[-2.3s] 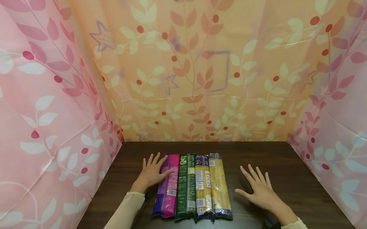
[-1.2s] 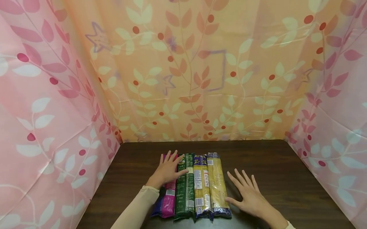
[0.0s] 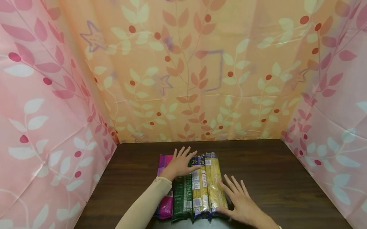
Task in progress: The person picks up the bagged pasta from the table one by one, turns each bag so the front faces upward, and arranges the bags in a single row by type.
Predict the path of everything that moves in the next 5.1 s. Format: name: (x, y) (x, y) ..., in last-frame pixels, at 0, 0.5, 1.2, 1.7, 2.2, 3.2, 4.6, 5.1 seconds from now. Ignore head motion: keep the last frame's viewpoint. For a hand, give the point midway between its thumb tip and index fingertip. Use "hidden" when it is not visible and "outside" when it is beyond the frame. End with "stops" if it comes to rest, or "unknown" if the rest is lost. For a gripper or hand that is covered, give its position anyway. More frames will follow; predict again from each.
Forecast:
left hand: (198, 160) (203, 159) (209, 159) (213, 160) (213, 161) (213, 162) (214, 153) (213, 152)

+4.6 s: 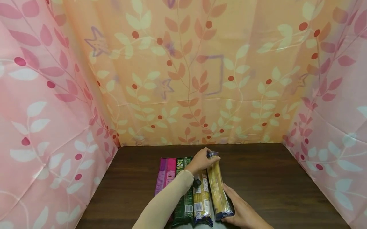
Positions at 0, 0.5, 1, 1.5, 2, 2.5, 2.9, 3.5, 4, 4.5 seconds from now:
clear spaghetti bag with navy label: (217, 186) (217, 183) (215, 179) (214, 176) (213, 175) (213, 175) (215, 176) (218, 178) (224, 176) (230, 176)
left hand: (215, 156) (213, 155) (207, 151) (204, 148) (204, 147) (207, 146) (208, 147) (212, 151) (216, 152) (221, 154)
right hand: (221, 203) (220, 201) (220, 196) (219, 196) (219, 194) (219, 195) (220, 196) (224, 199) (230, 196) (237, 194)

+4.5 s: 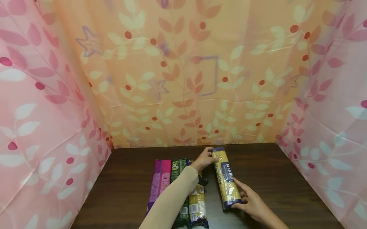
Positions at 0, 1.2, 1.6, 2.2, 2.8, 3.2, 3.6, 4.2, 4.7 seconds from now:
left hand: (216, 154) (218, 159) (209, 159) (198, 164) (198, 168) stops
right hand: (232, 194) (234, 193) (231, 193) (210, 201) (203, 210) stops

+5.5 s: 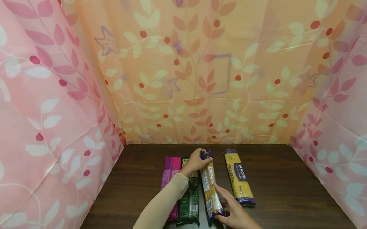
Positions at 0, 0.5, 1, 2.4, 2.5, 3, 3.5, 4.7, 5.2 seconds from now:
yellow spaghetti bag with blue patterned ends: (210, 186) (211, 181) (211, 180) (211, 179) (212, 179) (212, 180) (214, 179) (217, 179) (217, 179)
left hand: (209, 156) (206, 152) (206, 151) (204, 149) (204, 149) (205, 151) (206, 150) (208, 154) (209, 154)
right hand: (214, 201) (218, 200) (217, 202) (216, 199) (217, 199) (217, 200) (218, 199) (219, 195) (219, 195)

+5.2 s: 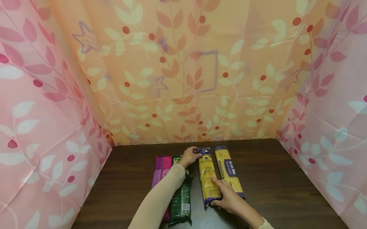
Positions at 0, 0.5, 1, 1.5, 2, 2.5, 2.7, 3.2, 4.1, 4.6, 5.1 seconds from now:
green pasta bag with red front label: (181, 190) (181, 190) (181, 190) (181, 190) (181, 190) (181, 190) (181, 190) (180, 190) (184, 187) (186, 180) (187, 177)
left hand: (199, 152) (199, 152) (197, 153) (186, 156) (183, 162) (184, 163) (184, 163) (185, 163) (187, 152) (184, 148) (184, 145)
right hand: (210, 193) (210, 193) (209, 193) (193, 197) (187, 206) (184, 210) (184, 209) (184, 207) (184, 200) (190, 196) (190, 199)

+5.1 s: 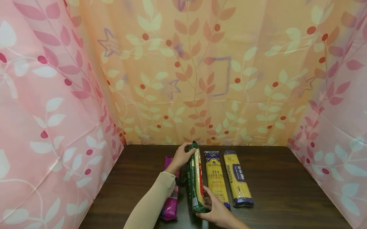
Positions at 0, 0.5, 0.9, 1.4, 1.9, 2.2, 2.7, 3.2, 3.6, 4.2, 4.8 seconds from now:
left hand: (194, 147) (192, 144) (191, 142) (189, 144) (189, 145) (189, 145) (189, 148) (189, 151) (189, 153) (192, 154) (191, 155)
right hand: (198, 199) (199, 193) (199, 192) (201, 194) (200, 194) (198, 195) (197, 195) (196, 195) stops

